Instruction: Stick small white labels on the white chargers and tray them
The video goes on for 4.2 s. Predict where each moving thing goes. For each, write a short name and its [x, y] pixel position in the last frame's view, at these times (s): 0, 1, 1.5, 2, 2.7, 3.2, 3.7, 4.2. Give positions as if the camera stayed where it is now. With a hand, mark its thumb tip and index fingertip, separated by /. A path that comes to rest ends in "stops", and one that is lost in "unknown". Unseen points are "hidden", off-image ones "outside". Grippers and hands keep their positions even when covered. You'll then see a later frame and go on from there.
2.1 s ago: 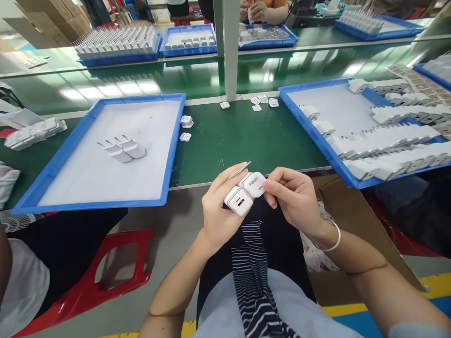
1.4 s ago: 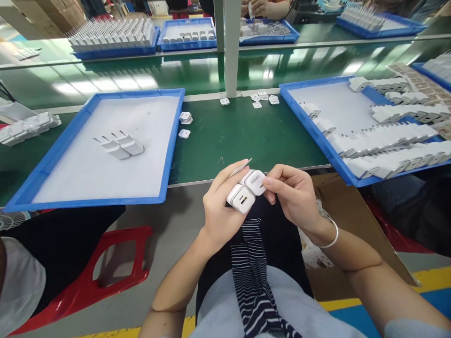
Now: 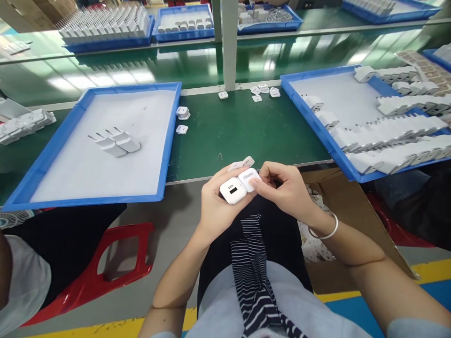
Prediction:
white charger: [233, 191] [223, 195] [234, 197] [236, 195] [237, 193] [239, 196] stops
white charger: [249, 180] [246, 188] [254, 190] [252, 185] [249, 180] [250, 181] stops
small white label: [249, 179] [246, 187] [255, 190] [253, 185] hidden hidden hidden hidden
small white label: [246, 162] [250, 166] [253, 163] [258, 155] [243, 193] stops
left hand: [258, 192]/[252, 171] [258, 205]/[249, 178] [261, 205]/[259, 179] [257, 195]/[254, 176] [253, 191]/[253, 174] [254, 194]/[255, 177] [253, 194]/[256, 178] [259, 197]/[258, 182]
right hand: [246, 183]/[270, 189] [249, 173]/[255, 171] [255, 161]/[244, 158] [261, 158]/[266, 166] [246, 191]/[254, 199] [247, 192]/[258, 200] [246, 192]/[264, 199] [246, 193]/[267, 199]

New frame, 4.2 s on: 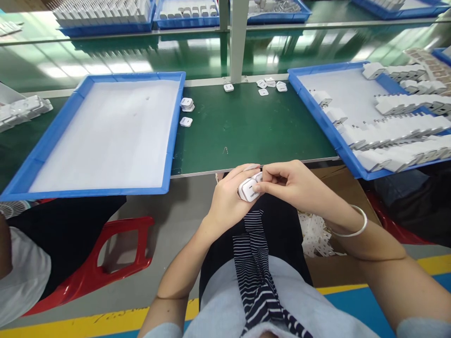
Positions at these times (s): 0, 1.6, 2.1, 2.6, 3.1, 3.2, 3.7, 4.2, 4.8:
white charger: [246, 191] hidden hidden [120, 147] stops
white charger: [258, 177] hidden hidden [139, 150] stops
white charger: hidden hidden hidden hidden [274, 157] [266, 162] [239, 173] [238, 178] [244, 189]
white charger: hidden hidden hidden hidden [279, 144] [270, 147] [256, 162] [257, 171] [262, 174]
small white label: hidden hidden hidden hidden hidden hidden [246, 149] [255, 152] [278, 135]
left hand: [266, 190]/[265, 175] [156, 132]/[150, 147] unknown
right hand: [254, 186]/[276, 193] [291, 167]/[293, 179] [379, 94]/[387, 87] unknown

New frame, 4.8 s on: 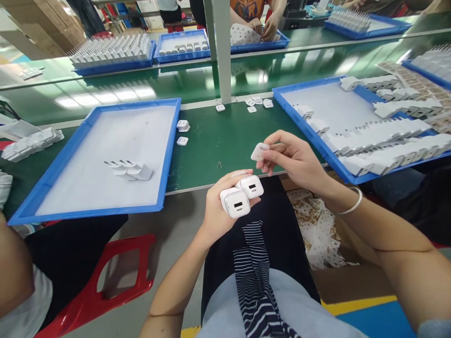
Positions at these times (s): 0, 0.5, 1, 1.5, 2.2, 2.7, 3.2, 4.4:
white charger: [235, 203] [237, 206] [238, 209] [237, 210] [239, 209] [237, 207] [234, 209] [234, 215]
white charger: [251, 187] [251, 187] [250, 189] [250, 188] [250, 189] [254, 190] [253, 192] [253, 201]
small white label: [260, 152] [258, 187] [256, 190] [255, 189] [255, 189] [257, 190] [256, 192] [255, 201]
left hand: [262, 200]/[257, 181] [257, 198]/[254, 176] [253, 198]/[252, 177] [255, 199]/[252, 177] [254, 198]/[251, 178] [264, 211]/[258, 181] [265, 216]/[258, 182] [265, 218]/[259, 185]
right hand: [258, 157]/[262, 158] [262, 185]/[260, 180] [258, 188]/[255, 183] [257, 188]/[254, 182] [256, 192]/[254, 185] [259, 190]/[259, 186] [256, 192]/[258, 189] [250, 199]/[259, 196]

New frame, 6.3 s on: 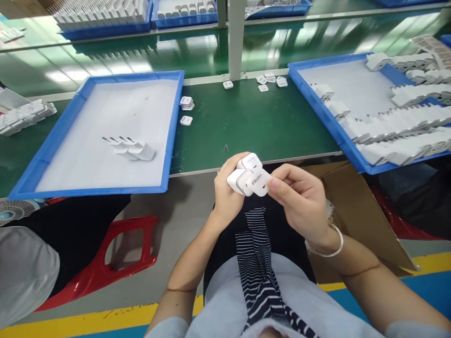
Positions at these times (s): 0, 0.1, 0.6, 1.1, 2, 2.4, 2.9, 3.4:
white charger: [240, 182] [243, 182] [243, 182] [247, 183] [248, 183] [244, 183] [233, 185] [228, 181]
white charger: [250, 163] [251, 163] [250, 162] [253, 163] [256, 168] [256, 170] [250, 173] [239, 174]
small white label: [252, 162] [253, 162] [252, 161] [255, 163] [258, 168] [257, 170] [250, 172] hidden
small white label: [260, 182] [251, 183] [250, 182] [254, 184] [254, 183] [249, 183] [234, 185] hidden
left hand: [253, 174]/[250, 157] [254, 174]/[250, 157] [252, 173]/[250, 157] [255, 172]/[254, 157] [258, 176]/[256, 161] [261, 179]/[259, 163] [260, 185]/[253, 165] [238, 189]/[230, 166]
right hand: [267, 178]/[270, 190] [261, 182]/[266, 195] [257, 179]/[262, 194] [259, 180]/[268, 195] [255, 184]/[276, 199] [250, 185]/[270, 198] [249, 202]/[262, 174] [228, 189]/[231, 168]

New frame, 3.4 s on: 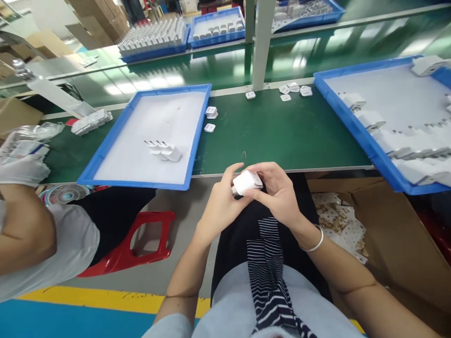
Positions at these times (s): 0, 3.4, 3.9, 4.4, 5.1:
white charger: [244, 184] [156, 172] stops
white charger: [254, 178] [171, 174] stops
white charger: hidden hidden [363, 65] [363, 65] [353, 64]
white charger: hidden hidden [425, 100] [388, 48] [368, 53]
left hand: [253, 193]/[247, 170] [269, 168]/[279, 155] [262, 161]/[268, 156] stops

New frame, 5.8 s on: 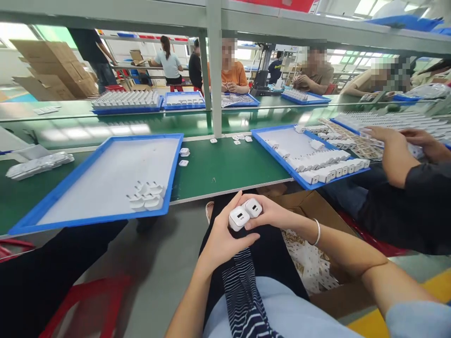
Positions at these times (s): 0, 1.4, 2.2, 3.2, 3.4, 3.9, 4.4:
white charger: [239, 218] [204, 239] [217, 202] [204, 204] stops
white charger: [252, 208] [213, 226] [232, 199] [213, 196] stops
small white label: [183, 163] [184, 167] [230, 185] [214, 193] stops
small white label: hidden hidden [228, 188] [203, 191] stops
left hand: [256, 232]/[241, 192] [219, 230]/[212, 217] [239, 209]/[233, 192] [215, 202]/[212, 187] stops
right hand: [244, 232]/[239, 212] [180, 165]/[183, 161] [232, 193]/[230, 181] [218, 195]/[214, 187] [216, 195]/[212, 188] [213, 195]/[213, 182] [210, 193]/[215, 186]

